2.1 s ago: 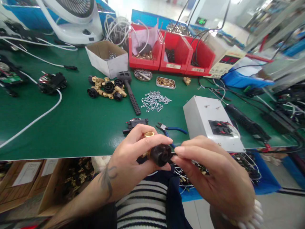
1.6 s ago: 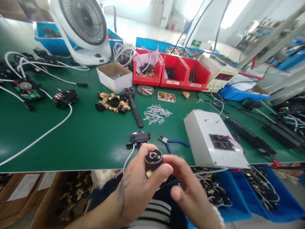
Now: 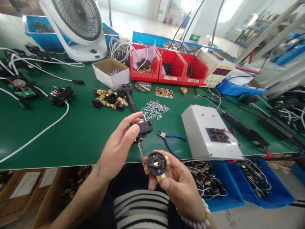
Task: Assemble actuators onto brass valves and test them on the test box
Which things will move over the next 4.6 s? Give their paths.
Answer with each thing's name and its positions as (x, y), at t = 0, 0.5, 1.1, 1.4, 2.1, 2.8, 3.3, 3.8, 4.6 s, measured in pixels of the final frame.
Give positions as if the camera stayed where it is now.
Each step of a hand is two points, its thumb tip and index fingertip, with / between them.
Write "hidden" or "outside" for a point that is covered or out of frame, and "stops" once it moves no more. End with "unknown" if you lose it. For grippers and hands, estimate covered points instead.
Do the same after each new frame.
brass valve with black collar: (157, 165) (162, 161) (164, 158) (169, 157) (155, 161) (160, 159) (168, 154) (183, 171) (144, 138)
black actuator with grey cable: (142, 129) (139, 133) (138, 130) (138, 129) (149, 127) (163, 136) (166, 131) (178, 144) (139, 129)
left hand: (138, 124)/(142, 115) (148, 135)/(153, 143) (151, 136)/(152, 144) (150, 128)/(141, 127) (138, 112)/(150, 120) (155, 138)/(168, 119) (167, 159)/(158, 122) (182, 178)/(175, 133) (145, 139)/(137, 125)
right hand: (161, 182)/(154, 153) (166, 174)/(160, 149) (164, 170)/(164, 148) (176, 165)/(167, 148) (162, 163)/(154, 148) (167, 157)/(164, 144) (176, 154)/(171, 140) unknown

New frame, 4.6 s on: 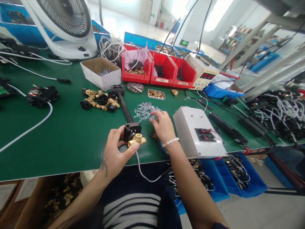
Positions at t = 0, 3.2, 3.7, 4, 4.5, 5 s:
brass valve with black collar: (137, 140) (141, 147) (146, 150) stops
black actuator with grey cable: (132, 131) (138, 134) (142, 136) (140, 137) (141, 138) (144, 137)
small metal retaining clip: hidden (154, 120) (145, 138) (143, 139) (144, 141) (147, 140)
left hand: (137, 141)/(129, 127) (142, 147)/(133, 128) (145, 151)/(140, 129) (146, 152)/(141, 129) stops
right hand: (153, 119)/(149, 114) (154, 121)/(153, 119) (151, 133)/(146, 133) (149, 134)/(144, 138) (149, 135)/(143, 141) (155, 136)/(154, 121)

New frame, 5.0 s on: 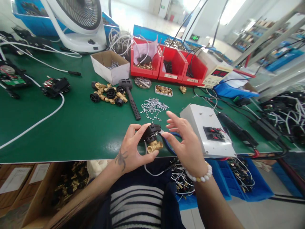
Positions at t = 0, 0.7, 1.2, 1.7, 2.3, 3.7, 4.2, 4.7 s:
brass valve with black collar: (154, 146) (150, 143) (149, 144) (149, 144) (149, 144) (150, 144) (128, 127) (119, 127)
black actuator with grey cable: (152, 132) (149, 131) (149, 130) (149, 130) (148, 131) (149, 131) (132, 119) (126, 119)
blue-handled cutting pliers: (170, 140) (196, 125) (204, 123) (243, 116) (178, 131) (167, 136) (171, 135) (158, 140)
small metal retaining clip: (154, 135) (151, 131) (150, 131) (150, 131) (149, 133) (151, 133) (120, 117) (112, 117)
left hand: (154, 149)/(150, 125) (151, 147)/(148, 123) (150, 147)/(148, 122) (150, 147)/(148, 122) (151, 146)/(148, 123) (150, 147)/(148, 123) (122, 123)/(128, 115) (111, 125)/(121, 119)
right hand: (163, 132)/(164, 117) (193, 129)/(183, 131) (187, 127)/(187, 123) (194, 123)/(194, 118) (180, 133)/(178, 129) (172, 139)/(169, 135) (165, 138)/(163, 137) (152, 148)/(151, 148)

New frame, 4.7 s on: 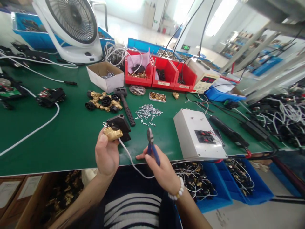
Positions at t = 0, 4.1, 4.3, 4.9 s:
brass valve with black collar: (112, 134) (143, 149) stops
black actuator with grey cable: (119, 126) (145, 136) stops
blue-handled cutting pliers: (152, 145) (200, 127) (159, 140) (218, 122)
small metal retaining clip: (105, 125) (144, 138) stops
left hand: (104, 132)/(114, 126) (141, 149)/(135, 140) (143, 147)/(138, 129) (142, 150)/(141, 129)
right hand: (146, 153)/(145, 153) (179, 133)/(178, 128) (168, 142)/(164, 135) (182, 131)/(180, 127)

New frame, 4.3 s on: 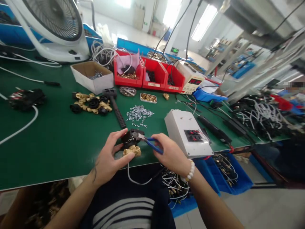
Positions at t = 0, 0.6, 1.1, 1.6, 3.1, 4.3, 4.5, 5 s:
blue-handled cutting pliers: (150, 142) (204, 122) (151, 144) (197, 123) (209, 127) (154, 140) (183, 136) (159, 141)
right hand: (158, 143)/(155, 136) (171, 132)/(170, 128) (161, 140)/(157, 139) (173, 132)/(172, 128) (173, 130)/(172, 127) (161, 140)/(157, 138) (167, 136)/(164, 132) (161, 140)/(156, 138)

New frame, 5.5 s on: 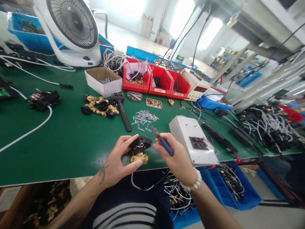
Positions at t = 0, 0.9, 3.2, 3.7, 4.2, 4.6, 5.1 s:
brass valve with black collar: (139, 158) (139, 165) hidden hidden (139, 158) (137, 155) (137, 156)
blue-handled cutting pliers: (162, 141) (133, 157) hidden hidden (149, 142) (192, 141) (154, 148)
right hand: (156, 144)/(156, 141) (143, 149)/(138, 149) unknown

